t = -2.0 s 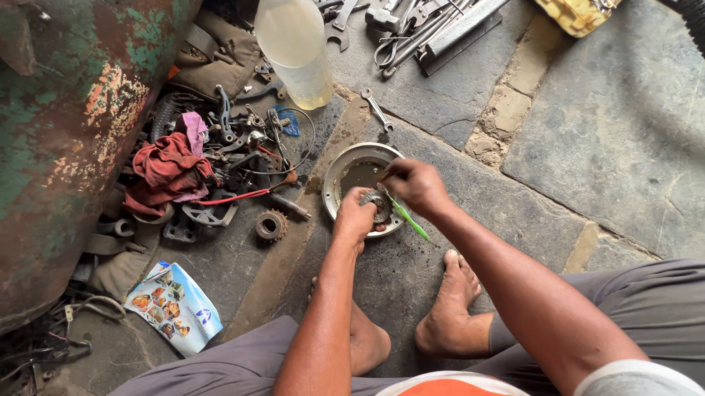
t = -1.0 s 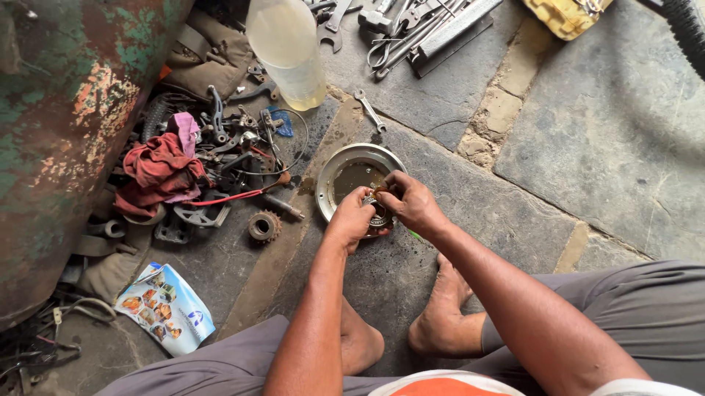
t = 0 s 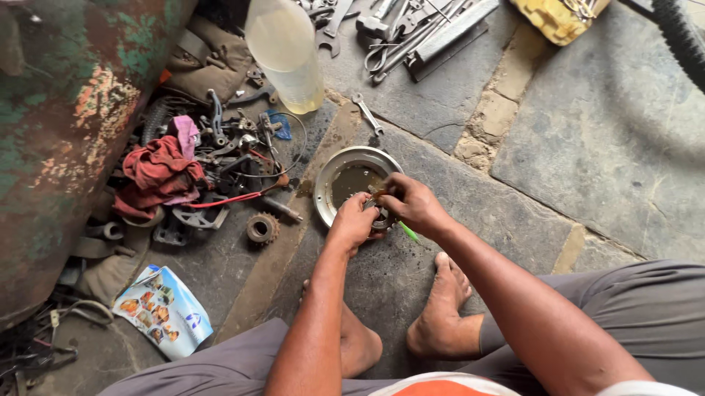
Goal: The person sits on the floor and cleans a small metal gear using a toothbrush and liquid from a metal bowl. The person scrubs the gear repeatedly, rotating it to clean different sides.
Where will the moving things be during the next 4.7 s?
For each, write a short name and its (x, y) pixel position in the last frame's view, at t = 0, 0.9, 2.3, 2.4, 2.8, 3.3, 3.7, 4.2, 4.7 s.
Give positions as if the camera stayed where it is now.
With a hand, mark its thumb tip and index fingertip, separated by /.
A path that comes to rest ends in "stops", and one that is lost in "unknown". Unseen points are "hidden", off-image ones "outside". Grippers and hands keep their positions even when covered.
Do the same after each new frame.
small metal gear: (379, 212) (378, 208) (373, 195) stops
small dirty yellow-brown scrubbing rag: (381, 194) (386, 184) (383, 188) hidden hidden hidden hidden hidden (397, 191)
left hand: (376, 206)/(379, 196) (373, 204)/(376, 195) (379, 201)/(379, 189) (379, 199)/(378, 188) (382, 203)/(378, 188) (385, 210)/(382, 191) (386, 210)/(383, 193) (383, 210)/(382, 198) (377, 205)/(366, 187)
right hand: (384, 197)/(387, 193) (383, 196)/(387, 194) (389, 195)/(392, 189) (390, 197)/(393, 192) (391, 196)/(391, 193) (387, 196)/(387, 191) (384, 204)/(382, 198) (383, 206)/(383, 200) (401, 196)/(400, 193)

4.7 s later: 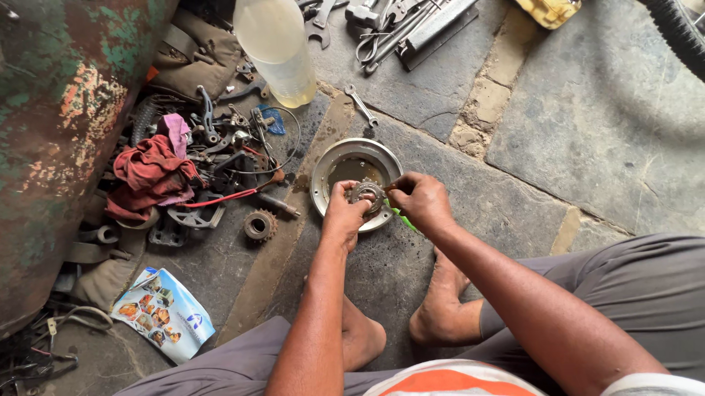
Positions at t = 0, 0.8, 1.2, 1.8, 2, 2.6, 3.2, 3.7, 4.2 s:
small dirty yellow-brown scrubbing rag: (390, 188) (393, 184) (395, 182) (392, 185) (391, 186) hidden hidden (380, 185) (377, 178)
left hand: (370, 203)/(358, 185) (376, 208)/(376, 186) (373, 206)/(371, 186) (376, 216)/(379, 194) (377, 211)/(371, 190) (380, 210)/(379, 189) (378, 209)/(375, 187) stops
right hand: (393, 192)/(393, 190) (382, 197)/(380, 190) (394, 188)/(393, 186) (378, 204)/(372, 199) (394, 191)/(394, 186) (382, 196)/(384, 191) (391, 188)/(394, 186) (380, 187)/(386, 186) (377, 185)/(384, 184)

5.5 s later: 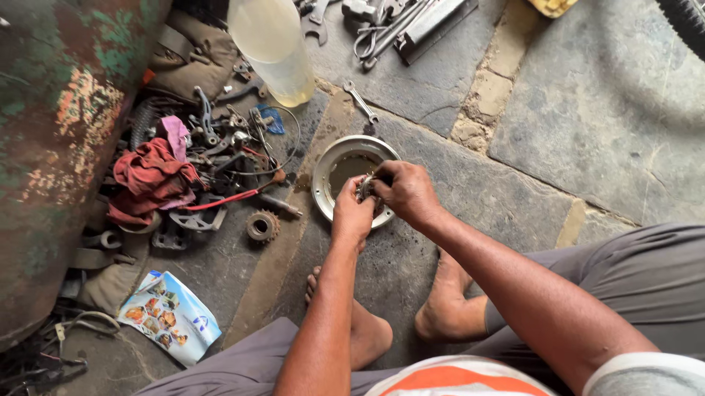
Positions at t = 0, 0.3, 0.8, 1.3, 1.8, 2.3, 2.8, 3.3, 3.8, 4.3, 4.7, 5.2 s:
small dirty yellow-brown scrubbing rag: (377, 178) (382, 173) (378, 179) (377, 176) (377, 173) (376, 170) (392, 177) (389, 193) (388, 194) (400, 174) (392, 177) (389, 177)
right hand: (377, 181)/(381, 177) (376, 177)/(381, 173) (378, 181)/(381, 175) (377, 185)/(380, 180) (376, 183)/(380, 178) (380, 180)/(383, 173) (393, 174)/(390, 167) (393, 185)/(386, 182) (391, 185)/(381, 180) (399, 174)/(398, 170) (389, 181)/(391, 174) (379, 182)/(380, 176)

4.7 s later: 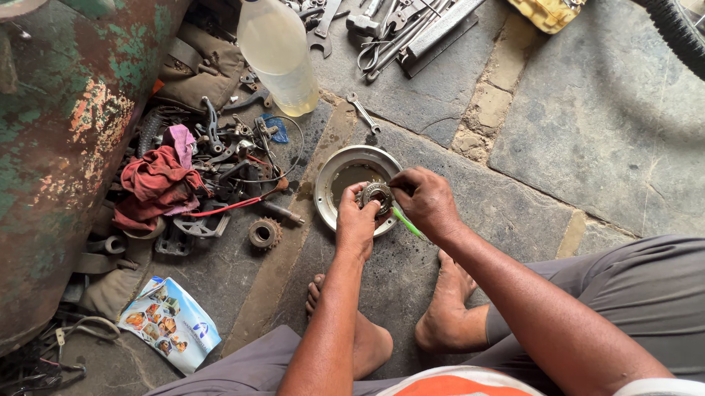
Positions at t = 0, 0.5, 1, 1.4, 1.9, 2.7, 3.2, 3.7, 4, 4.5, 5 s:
left hand: (378, 201)/(369, 186) (383, 202)/(378, 184) stops

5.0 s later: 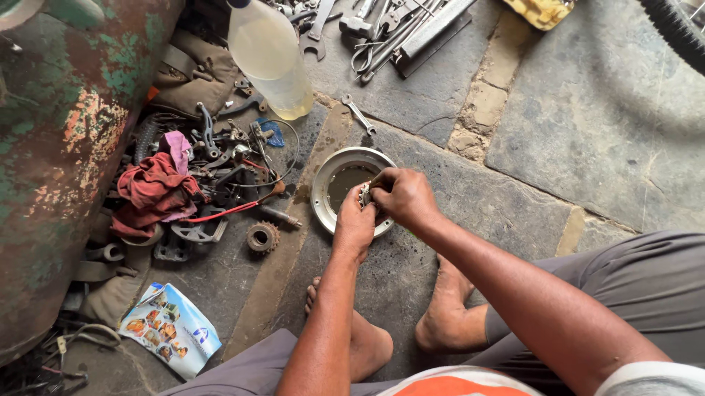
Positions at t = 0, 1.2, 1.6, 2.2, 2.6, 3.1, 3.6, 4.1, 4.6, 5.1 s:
small metal gear: (367, 196) (369, 198) (376, 197) (374, 202) (380, 200) (375, 204) (370, 206) (371, 200) (374, 202) (379, 206)
small dirty yellow-brown scrubbing rag: (378, 184) hidden (391, 177) (391, 180) (391, 182) hidden hidden hidden (385, 198) (391, 197)
right hand: (375, 184)/(375, 179) (376, 193)/(377, 188) (384, 184)/(386, 182) (375, 199)/(376, 195) (383, 189)/(383, 186) (385, 196)/(385, 189) (378, 199)/(378, 193) (381, 199)/(379, 194) (386, 203)/(384, 196) (389, 215)/(383, 205)

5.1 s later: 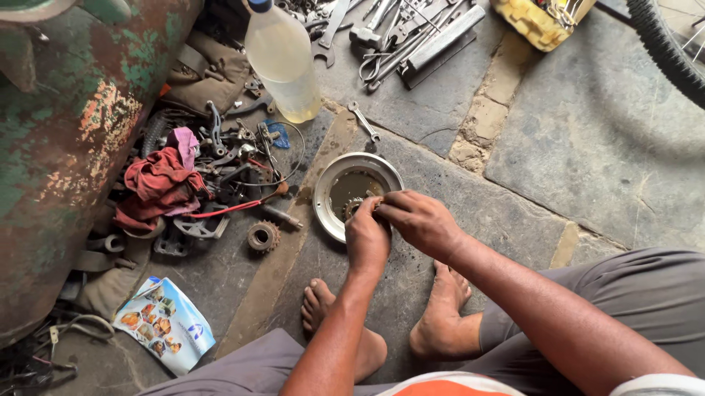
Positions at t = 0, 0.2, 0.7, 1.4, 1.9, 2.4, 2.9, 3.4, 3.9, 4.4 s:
right hand: (388, 218)/(383, 208) (393, 200)/(390, 194) (389, 202)/(386, 195) (392, 217)/(386, 209) (395, 214)/(390, 207) (396, 221)/(388, 209) (390, 220)/(385, 209) (396, 207)/(399, 197) (396, 223)/(388, 214) (396, 220)/(387, 209)

